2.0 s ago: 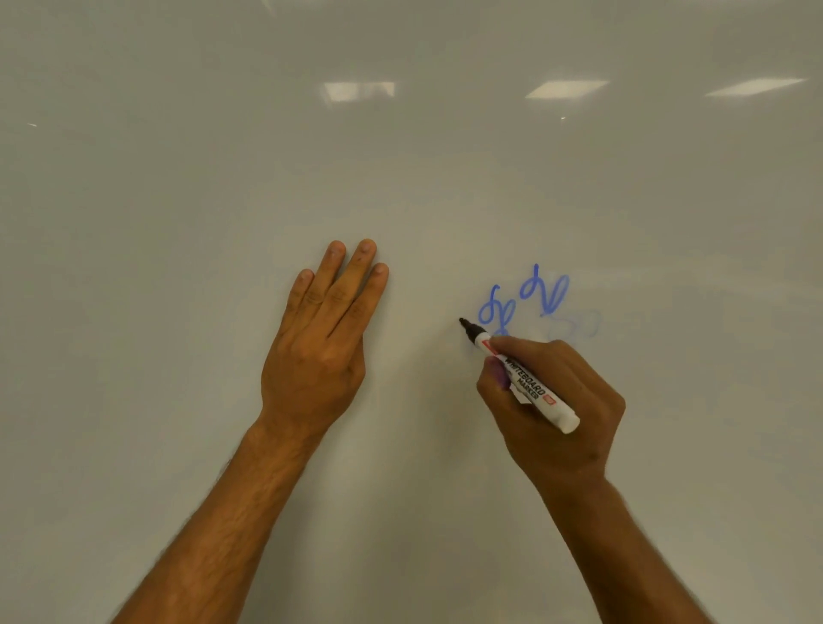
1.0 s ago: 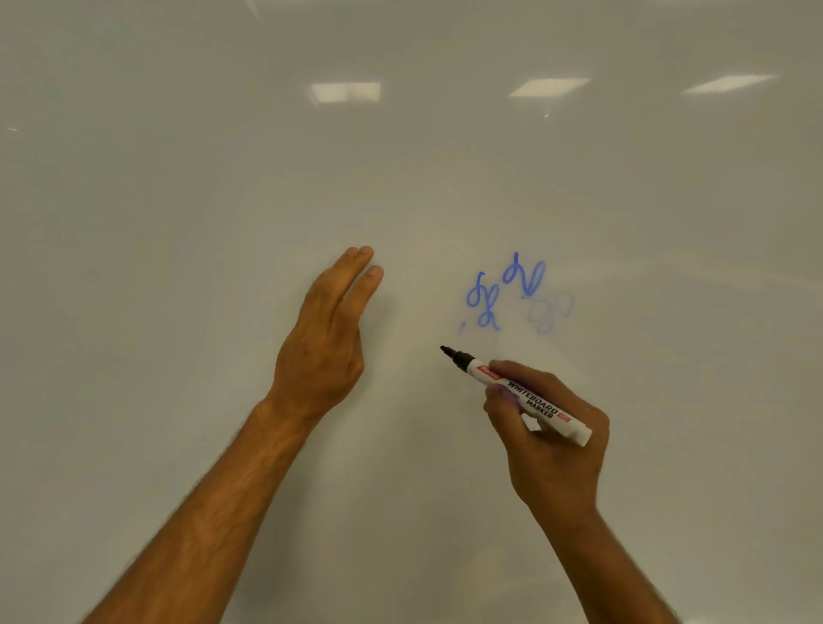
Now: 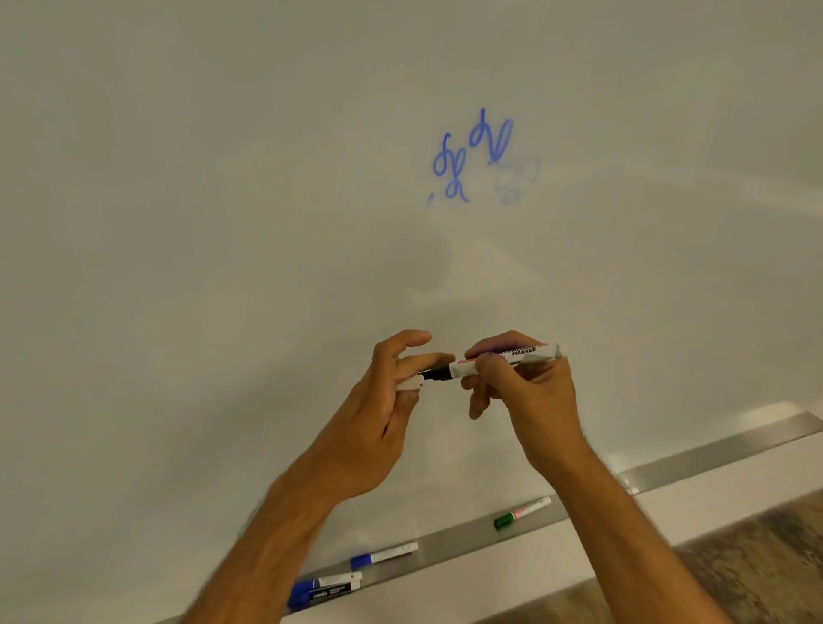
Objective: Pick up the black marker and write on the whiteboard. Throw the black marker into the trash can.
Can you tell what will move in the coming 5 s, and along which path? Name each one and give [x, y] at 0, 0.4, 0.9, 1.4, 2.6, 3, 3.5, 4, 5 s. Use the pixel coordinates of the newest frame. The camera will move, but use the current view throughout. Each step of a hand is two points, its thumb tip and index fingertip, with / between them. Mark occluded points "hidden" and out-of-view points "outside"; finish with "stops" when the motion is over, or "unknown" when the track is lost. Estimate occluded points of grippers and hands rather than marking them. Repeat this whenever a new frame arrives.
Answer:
black whiteboard marker: [496, 362] [521, 395] [707, 465] outside outside [807, 597] outside outside hidden
white marker cap: [409, 382] [455, 405] [645, 477] [784, 504] [771, 485] [756, 572] outside outside hidden
left hand: [418, 386]/[433, 337] [467, 406]/[484, 348] [658, 474]/[671, 409] [767, 512]/[802, 445] [784, 492]/[782, 488] [732, 572]/[734, 555] outside outside [528, 516]/[529, 505]
right hand: [482, 356]/[468, 354] [505, 390]/[494, 387] [691, 455]/[667, 450] [802, 477]/[790, 480] outside/[822, 476] [821, 600]/[801, 592] outside outside [571, 513]/[562, 498]

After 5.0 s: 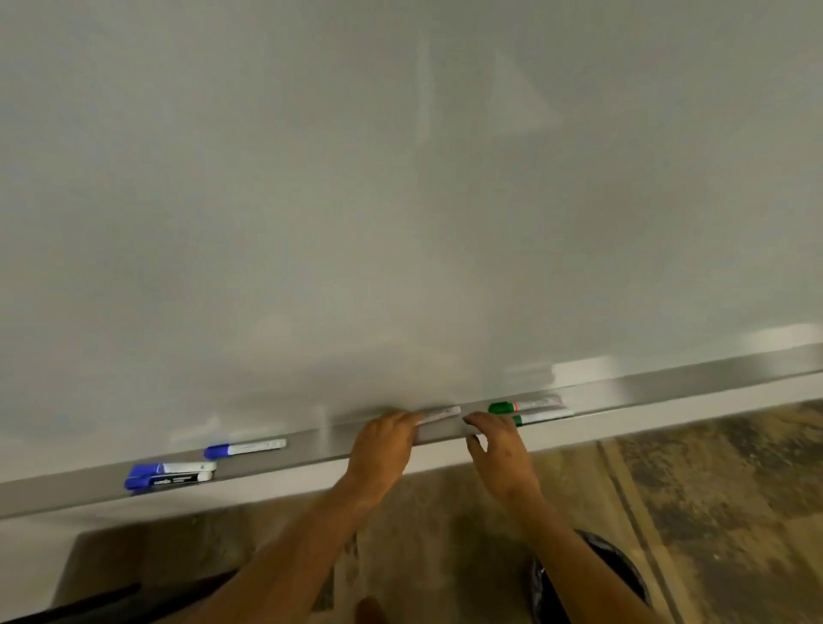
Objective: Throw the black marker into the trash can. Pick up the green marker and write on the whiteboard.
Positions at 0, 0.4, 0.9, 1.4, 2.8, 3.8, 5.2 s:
green marker with red band: [427, 418] [421, 424] [419, 393] [303, 320] outside outside [190, 193]
left hand: [415, 432]/[424, 417] [397, 472]/[405, 438] [353, 410]/[368, 382] [61, 458]/[133, 371] unknown
right hand: [469, 436]/[467, 415] [444, 428]/[443, 409] [393, 399]/[371, 393] [121, 363]/[92, 359] unknown

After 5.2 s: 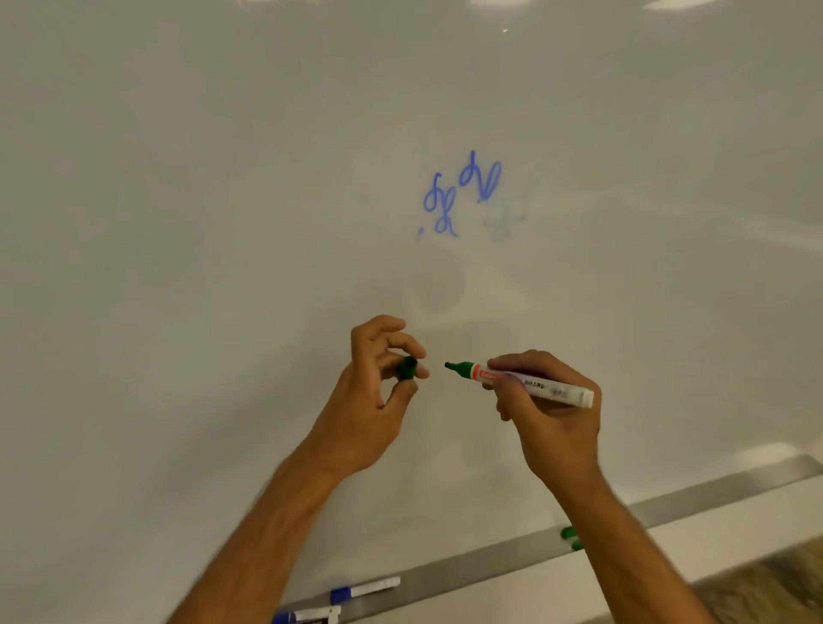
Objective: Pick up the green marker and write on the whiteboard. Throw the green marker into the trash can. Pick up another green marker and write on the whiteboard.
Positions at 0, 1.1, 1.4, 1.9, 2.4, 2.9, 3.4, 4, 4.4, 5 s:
green marker with red band: [521, 383] [746, 482] [746, 563] outside outside hidden hidden hidden hidden hidden
green marker with black label: [579, 544] [579, 544] [579, 544] [579, 544] [579, 544] [579, 544] [579, 544] [604, 544] [619, 495] [606, 385]
green marker cap: [406, 368] [689, 478] [697, 556] outside outside hidden hidden hidden hidden hidden
green marker cap: [577, 544] [577, 544] [577, 544] [577, 544] [577, 544] [577, 544] [577, 544] [587, 546] [599, 499] hidden
left hand: [413, 379]/[413, 327] [683, 489]/[706, 449] [689, 580]/[691, 544] outside outside outside [594, 551]/[588, 536] [593, 544]/[585, 536] [611, 501]/[612, 493] [642, 402]/[638, 413]
right hand: [494, 368]/[487, 361] [728, 473]/[722, 469] [735, 561]/[728, 558] outside outside outside [633, 541]/[631, 522] [630, 536]/[625, 523] [643, 485]/[633, 478] [640, 382]/[624, 386]

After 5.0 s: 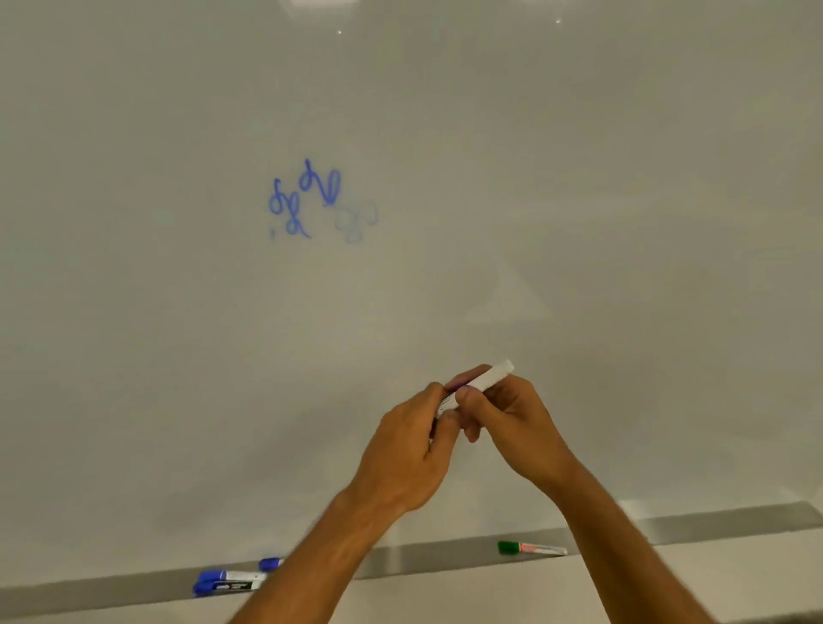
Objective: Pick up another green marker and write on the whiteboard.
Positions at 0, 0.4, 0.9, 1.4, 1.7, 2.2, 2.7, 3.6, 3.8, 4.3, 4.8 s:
green marker with black label: [468, 391] [354, 360] [270, 299] [186, 227] [194, 222] [195, 232] [208, 238] [202, 269] [205, 279] [302, 347] [488, 446]
green marker cap: hidden hidden hidden hidden hidden hidden hidden hidden hidden [210, 335] [413, 437]
left hand: [457, 408]/[459, 418] [336, 372]/[349, 367] [188, 302]/[186, 273] [46, 185]/[23, 113] [75, 176]/[35, 119] [69, 173]/[28, 117] [71, 174]/[26, 116] [36, 206]/[12, 134] [20, 223]/[37, 192] [220, 342]/[204, 302] [410, 438]/[405, 380]
right hand: [462, 388]/[446, 390] [344, 344]/[331, 359] [254, 296]/[248, 289] [175, 215]/[166, 206] [172, 203]/[179, 192] [173, 211]/[180, 202] [186, 215]/[196, 210] [187, 248]/[187, 236] [191, 256]/[189, 243] [294, 334]/[273, 328] [465, 429]/[453, 423]

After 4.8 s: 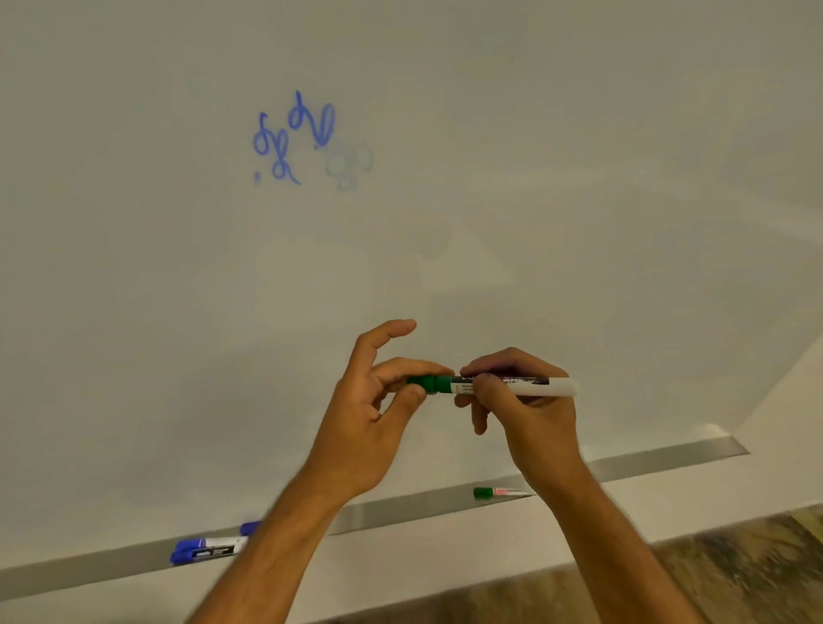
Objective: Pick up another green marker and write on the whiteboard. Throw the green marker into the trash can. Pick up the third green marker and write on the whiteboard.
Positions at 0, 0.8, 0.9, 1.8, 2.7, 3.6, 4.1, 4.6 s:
green marker with black label: [499, 386] [586, 511] [587, 547] outside hidden hidden hidden hidden
green marker with red band: [505, 493] [505, 493] [505, 493] hidden [507, 495] [507, 469] [490, 355] [416, 275]
green marker cap: [422, 383] [546, 499] [550, 532] hidden hidden hidden hidden hidden
left hand: [418, 385]/[415, 327] [540, 500]/[555, 477] [545, 532]/[554, 511] outside [495, 493]/[495, 480] [498, 476]/[497, 470] [496, 365]/[494, 380] [318, 297]/[310, 259]
right hand: [479, 370]/[464, 367] [570, 497]/[566, 498] [578, 535]/[573, 533] outside [525, 490]/[524, 484] [515, 456]/[515, 442] [509, 345]/[483, 358] [386, 244]/[367, 252]

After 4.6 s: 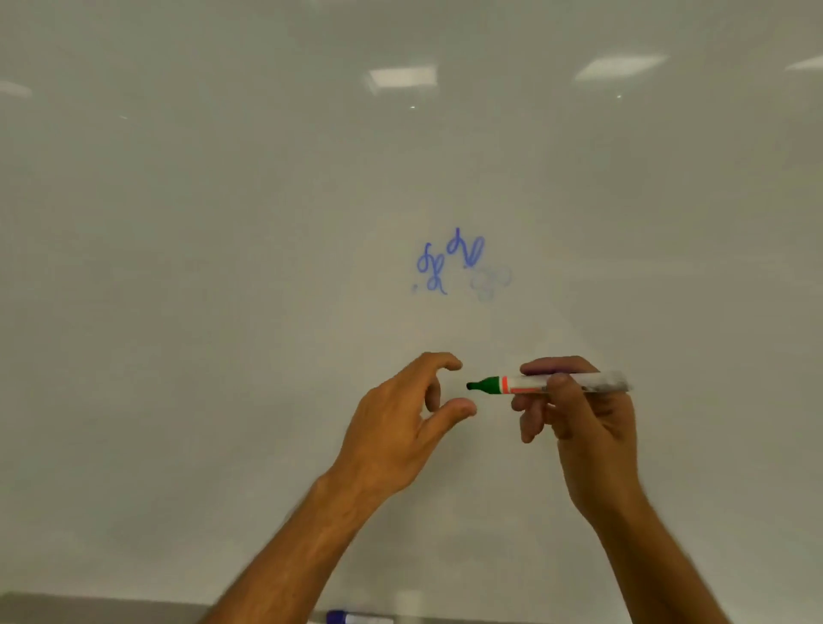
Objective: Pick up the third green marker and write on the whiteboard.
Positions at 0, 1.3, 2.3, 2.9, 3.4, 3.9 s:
green marker with red band: [549, 383] [404, 326] [393, 348] [468, 380] [663, 508] outside
green marker cap: hidden hidden hidden hidden [540, 480] [723, 595]
left hand: [474, 402]/[466, 366] [262, 264]/[258, 225] [250, 270]/[264, 230] [343, 351]/[351, 329] [542, 485]/[556, 451] [733, 603]/[740, 539]
right hand: [550, 367]/[525, 369] [369, 301]/[371, 295] [359, 326]/[363, 320] [434, 364]/[427, 360] [641, 491]/[631, 484] [816, 612]/[812, 610]

